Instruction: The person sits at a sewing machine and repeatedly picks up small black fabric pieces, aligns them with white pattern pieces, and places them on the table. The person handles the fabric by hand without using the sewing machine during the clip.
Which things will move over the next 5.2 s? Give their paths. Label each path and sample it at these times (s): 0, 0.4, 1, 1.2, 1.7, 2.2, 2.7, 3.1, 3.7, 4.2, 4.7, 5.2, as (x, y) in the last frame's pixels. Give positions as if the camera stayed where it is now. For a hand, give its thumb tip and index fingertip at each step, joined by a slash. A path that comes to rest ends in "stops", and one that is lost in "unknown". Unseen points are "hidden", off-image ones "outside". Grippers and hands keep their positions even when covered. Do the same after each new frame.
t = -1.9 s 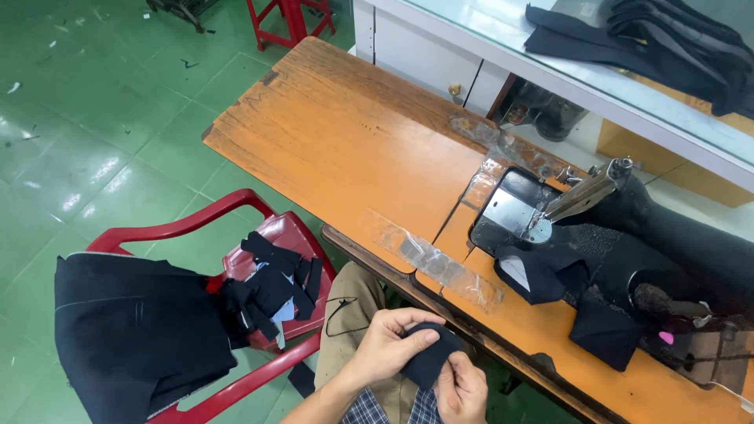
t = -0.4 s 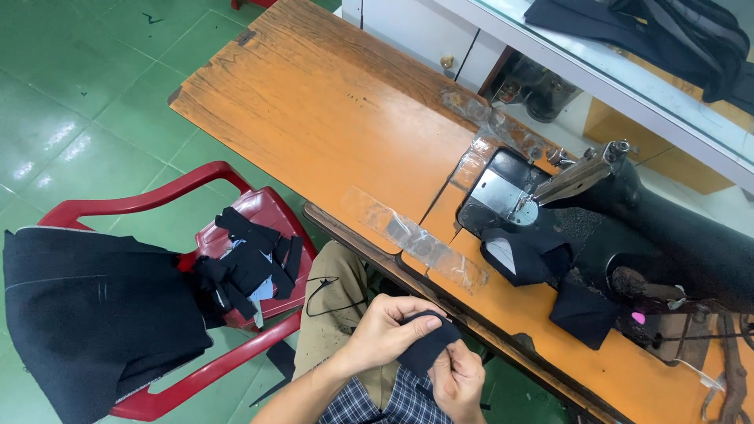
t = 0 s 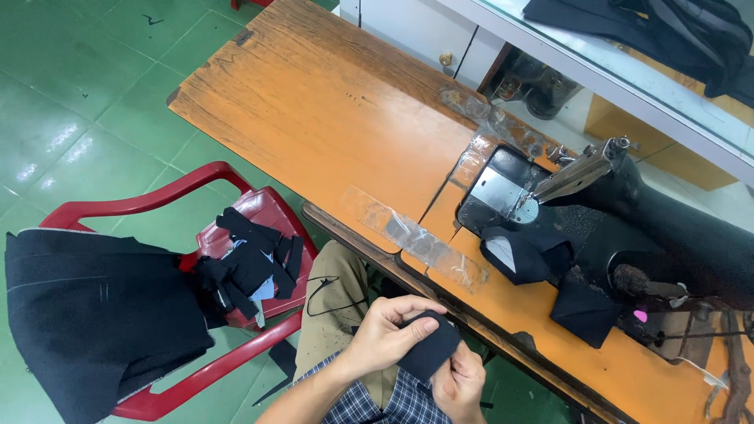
small black fabric piece: (430, 345) (430, 347) (429, 347) (430, 348) (432, 348) (432, 348) (433, 348) (435, 350) (429, 353) (420, 355) stops
left hand: (435, 320)/(444, 311) (435, 318)/(444, 313) (438, 321)/(444, 318) (439, 321)/(444, 317) (438, 321)/(445, 312) (440, 321)/(447, 315) (441, 322)/(448, 314) (438, 320)/(447, 311) (434, 318)/(442, 317) (422, 319)/(432, 318) stops
right hand: (440, 347)/(433, 342) (445, 348)/(432, 344) (444, 349)/(431, 344) (442, 348)/(430, 339) (444, 348)/(434, 340) (438, 348)/(431, 337) (442, 349)/(431, 348) (434, 355)/(436, 333) (441, 358)/(436, 331) (440, 349)/(431, 338) (443, 350)/(441, 326) (439, 363)/(429, 357)

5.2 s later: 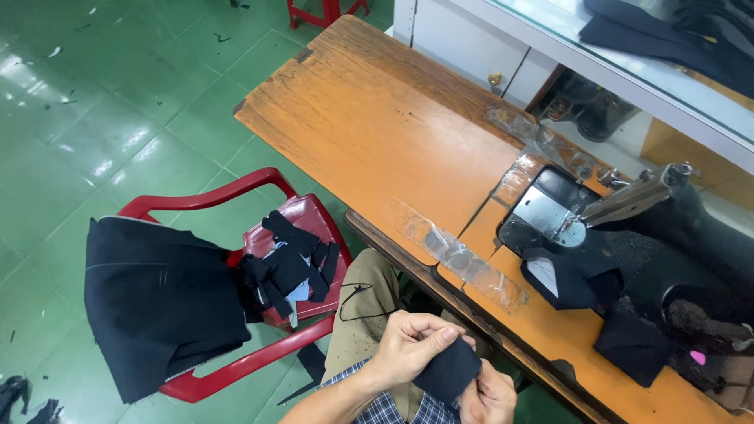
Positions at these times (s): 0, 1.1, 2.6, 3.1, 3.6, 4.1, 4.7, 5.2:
small black fabric piece: (449, 369) (455, 365) (470, 361) (467, 361) (469, 359) (469, 362) (461, 322) (442, 347)
thin metal poking tool: hidden hidden hidden hidden hidden hidden (493, 341) (472, 345)
left hand: (455, 332)/(465, 333) (465, 328)/(473, 329) (468, 350)/(471, 347) (463, 349)/(466, 347) (465, 349)/(471, 332) (467, 350)/(471, 347) (443, 320)/(449, 317) (445, 339)/(449, 337)
right hand: (471, 380)/(460, 374) (467, 363)/(458, 374) (459, 375)/(447, 392) (459, 375)/(449, 388) (457, 373)/(448, 389) (458, 375)/(447, 388) (489, 362)/(489, 350) (469, 347)/(472, 320)

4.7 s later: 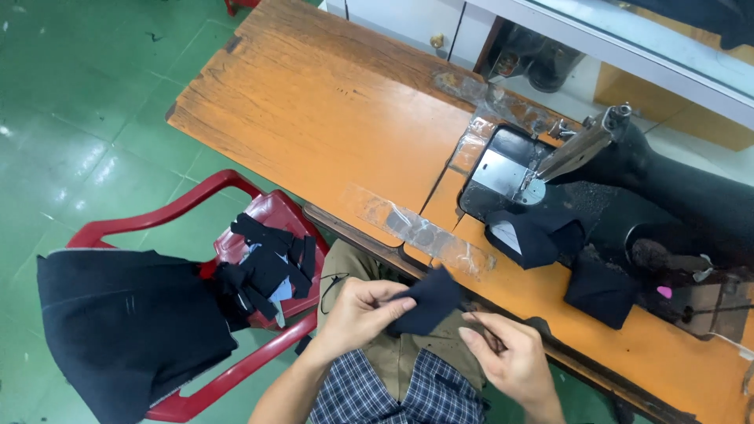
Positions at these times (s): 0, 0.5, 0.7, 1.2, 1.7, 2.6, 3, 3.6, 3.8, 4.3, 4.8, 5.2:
small black fabric piece: (429, 302) (413, 329) (411, 332) (389, 276) (427, 327) (435, 336) (432, 336) (434, 331) stops
thin metal poking tool: (468, 312) (448, 320) (440, 323) (420, 331) hidden hidden hidden hidden hidden hidden hidden hidden
left hand: (411, 302)/(417, 298) (413, 321)/(418, 319) (416, 325)/(417, 323) (368, 258)/(377, 249) (416, 319)/(425, 301) (423, 318)/(429, 308) (420, 320)/(426, 311) (422, 317)/(427, 307) (422, 317)/(427, 307) (424, 319)/(430, 311) stops
right hand: (465, 333)/(466, 321) (440, 324)/(440, 298) (436, 312)/(432, 314) (437, 336)/(425, 330) (424, 341)/(416, 346) (432, 346)/(429, 352) (429, 348)/(425, 349) (432, 345)/(424, 345) (433, 345)/(425, 344) (435, 345)/(428, 350) (433, 345)/(427, 359) (433, 345)/(427, 361)

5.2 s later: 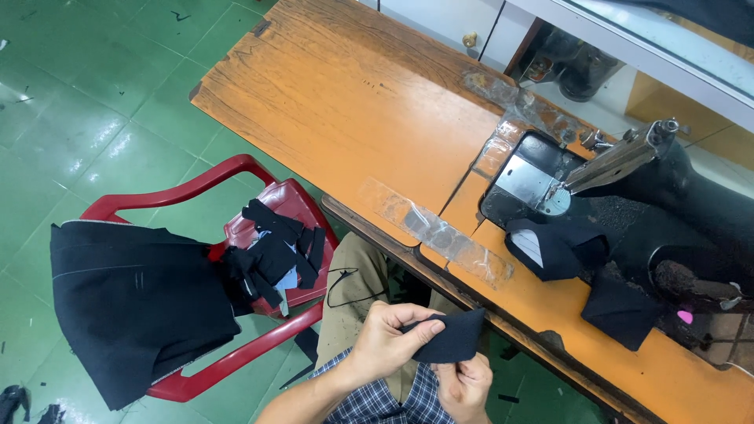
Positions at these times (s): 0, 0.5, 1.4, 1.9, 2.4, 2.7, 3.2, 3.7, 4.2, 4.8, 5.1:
left hand: (441, 326)/(446, 318) (441, 326)/(446, 316) (436, 320)/(444, 316) (436, 323)/(443, 314) (433, 321)/(440, 317) (431, 321)/(437, 313) (430, 317)/(436, 312) (431, 317)/(439, 317) (430, 314)/(438, 314) (427, 313)/(435, 313) (421, 310)/(429, 304)
right hand: (442, 349)/(434, 365) (443, 348)/(437, 366) (452, 376)/(446, 367) (445, 354)/(439, 358) (453, 376)/(444, 366) (443, 353)/(442, 368) (440, 354)/(439, 366) (452, 367)/(452, 375) (450, 358)/(449, 370) (448, 367)/(449, 371) (439, 347)/(442, 364)

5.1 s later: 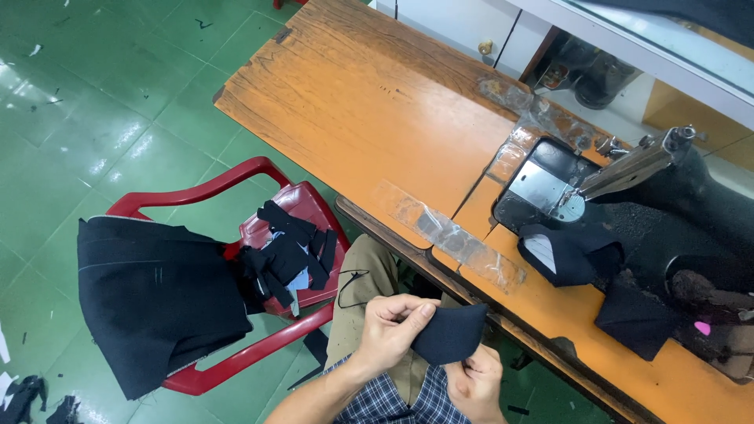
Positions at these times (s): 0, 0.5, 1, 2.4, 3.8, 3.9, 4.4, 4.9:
small black fabric piece: (449, 333) (445, 337) (443, 337) (427, 356) (430, 351) (433, 352) (435, 353) (438, 356)
left hand: (433, 310)/(440, 305) (427, 311)/(436, 307) (424, 310)/(432, 306) (418, 330)/(433, 323) (437, 329)/(448, 319) (439, 330)/(449, 320) (436, 321)/(452, 321) (438, 330)/(451, 321)
right hand: (449, 349)/(451, 367) (445, 358)/(448, 366) (443, 352)/(448, 368) (448, 349)/(438, 347) (447, 348)/(435, 336) (447, 347)/(435, 340) (449, 350)/(434, 337) (445, 348)/(440, 354)

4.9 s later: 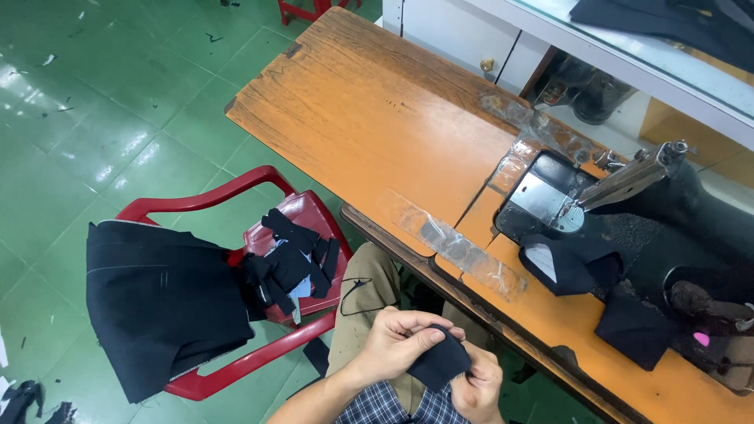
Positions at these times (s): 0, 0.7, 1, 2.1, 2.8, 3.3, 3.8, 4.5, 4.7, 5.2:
right hand: (447, 354)/(443, 360) (446, 354)/(441, 360) (452, 364)/(442, 357) (448, 359)/(443, 362) (448, 360)/(440, 351) (443, 361)/(441, 361) (453, 373)/(441, 340) (455, 381)/(442, 342) (454, 362)/(443, 357) (455, 360)/(445, 354)

